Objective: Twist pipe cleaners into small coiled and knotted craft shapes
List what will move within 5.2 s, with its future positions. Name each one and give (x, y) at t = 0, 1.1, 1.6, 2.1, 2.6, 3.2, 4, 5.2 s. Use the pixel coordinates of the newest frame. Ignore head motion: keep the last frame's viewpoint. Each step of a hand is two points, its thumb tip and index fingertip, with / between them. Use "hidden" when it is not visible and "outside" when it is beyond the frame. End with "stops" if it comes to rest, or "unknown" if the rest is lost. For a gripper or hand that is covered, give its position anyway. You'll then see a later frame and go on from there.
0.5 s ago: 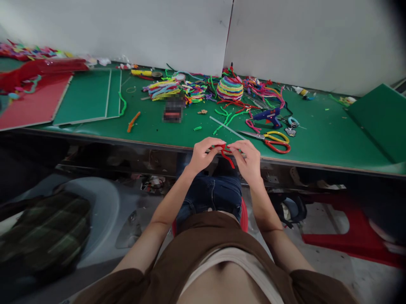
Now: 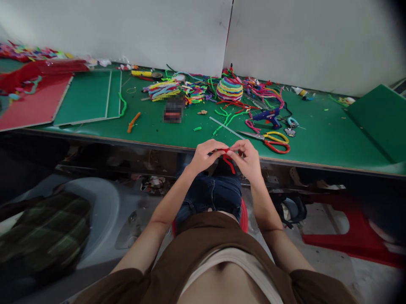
left hand: (225, 153)/(228, 150) (226, 152)/(227, 149) (228, 163)/(225, 153) (223, 156)/(223, 154) (222, 152)/(223, 151) (224, 158)/(226, 158) (225, 161)/(226, 161) (228, 153)/(229, 148)
right hand: (227, 152)/(232, 149) (230, 151)/(229, 151) (229, 156)/(231, 156) (229, 159)/(229, 156) (228, 157)/(228, 155) (233, 158)/(230, 157) (231, 159)/(227, 160) (233, 152)/(229, 154)

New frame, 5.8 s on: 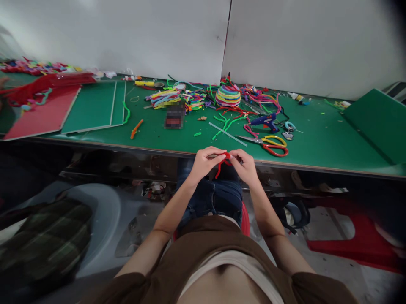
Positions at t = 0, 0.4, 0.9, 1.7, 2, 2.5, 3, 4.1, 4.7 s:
red pipe cleaner: (225, 158) (226, 155) (226, 154) (220, 153) (221, 152) (223, 150) (221, 153) (222, 155) (226, 145)
left hand: (225, 156)/(226, 153) (222, 154)/(222, 153) (218, 147)/(218, 149) (205, 143)/(204, 145) (201, 142)/(201, 145) (199, 147)/(199, 150) (224, 158)/(222, 146) (214, 155)/(216, 154) (221, 138)/(219, 140)
right hand: (229, 155)/(227, 158) (221, 156)/(220, 150) (224, 150)/(224, 148) (225, 153)/(226, 152) (226, 154)/(228, 153) (229, 149)/(226, 147) (223, 149)/(220, 148) (219, 148)/(220, 149) (224, 130)/(225, 132)

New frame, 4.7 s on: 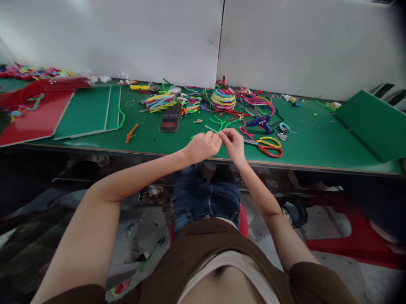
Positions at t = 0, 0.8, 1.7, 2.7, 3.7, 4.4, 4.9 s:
red pipe cleaner: (222, 147) (227, 131) (222, 133) (216, 137) (216, 134) (209, 136) (207, 144)
left hand: (216, 140)/(214, 143) (218, 138)/(221, 133) (219, 139)/(217, 140) (218, 138)/(213, 142) (213, 137)/(213, 141) (212, 137)/(213, 137) (209, 147)/(209, 150)
right hand: (218, 133)/(220, 135) (227, 133)/(225, 130) (222, 135)/(221, 138) (218, 132)/(217, 136) (213, 136)/(211, 129) (215, 140)/(213, 135) (218, 146)/(212, 148)

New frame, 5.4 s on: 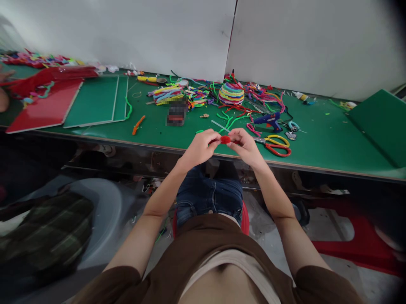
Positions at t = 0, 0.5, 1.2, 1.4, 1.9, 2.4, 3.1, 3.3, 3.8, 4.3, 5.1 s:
red pipe cleaner: (225, 140) (225, 140) (226, 139) (226, 138) (223, 141) (227, 138) (226, 136) (225, 135) (226, 128) (228, 136) (224, 141)
left hand: (219, 142)/(222, 145) (217, 139)/(222, 139) (223, 140)/(225, 135) (222, 137)/(224, 133) (223, 136)/(226, 136) (225, 135)/(222, 143) (224, 140)/(228, 132) (225, 139)/(228, 134) (231, 133)/(229, 133) (228, 140)/(234, 131) (225, 144)/(221, 142)

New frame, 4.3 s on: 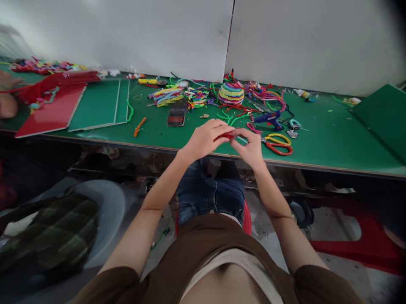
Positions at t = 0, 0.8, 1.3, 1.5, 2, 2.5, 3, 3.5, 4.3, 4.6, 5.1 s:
red pipe cleaner: (228, 136) (224, 141) (223, 140) (223, 139) (223, 141) (225, 138) (227, 140) (225, 140) (228, 143) (228, 145) (229, 137)
left hand: (228, 140)/(234, 130) (225, 144)/(221, 142) (224, 142)/(226, 141) (222, 139)/(224, 140) (221, 140)/(222, 142) (228, 140)/(223, 144) (224, 136)/(221, 146) (222, 136)/(219, 146) (230, 146)/(229, 141) (230, 150)/(228, 146) (227, 145)/(228, 142)
right hand: (232, 140)/(228, 137) (227, 141)/(223, 140) (229, 140)/(224, 140) (229, 139)/(223, 138) (227, 141)/(222, 140) (229, 138)/(224, 137) (229, 140)/(225, 138) (228, 144)/(224, 141) (232, 143)/(230, 141) (233, 147)/(227, 143) (231, 142)/(240, 140)

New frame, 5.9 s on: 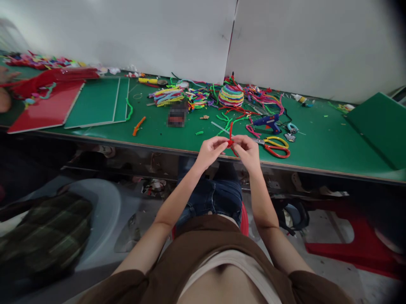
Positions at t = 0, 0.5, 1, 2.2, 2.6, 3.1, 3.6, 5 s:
red pipe cleaner: (230, 142) (229, 144) (230, 145) (228, 144) (229, 142) (228, 142) (227, 143) (222, 146)
left hand: (229, 143)/(229, 142) (229, 144)/(227, 142) (229, 151)/(232, 147) (228, 142)/(226, 143) (230, 143)/(227, 143) (228, 146)/(228, 144) (229, 148)/(227, 143) (225, 150)/(223, 147)
right hand: (234, 144)/(231, 140) (232, 145)/(228, 143) (236, 147)/(234, 145) (229, 146)/(229, 144) (231, 148)/(228, 144) (231, 147)/(227, 146) (231, 146)/(227, 146) (226, 146)/(223, 147)

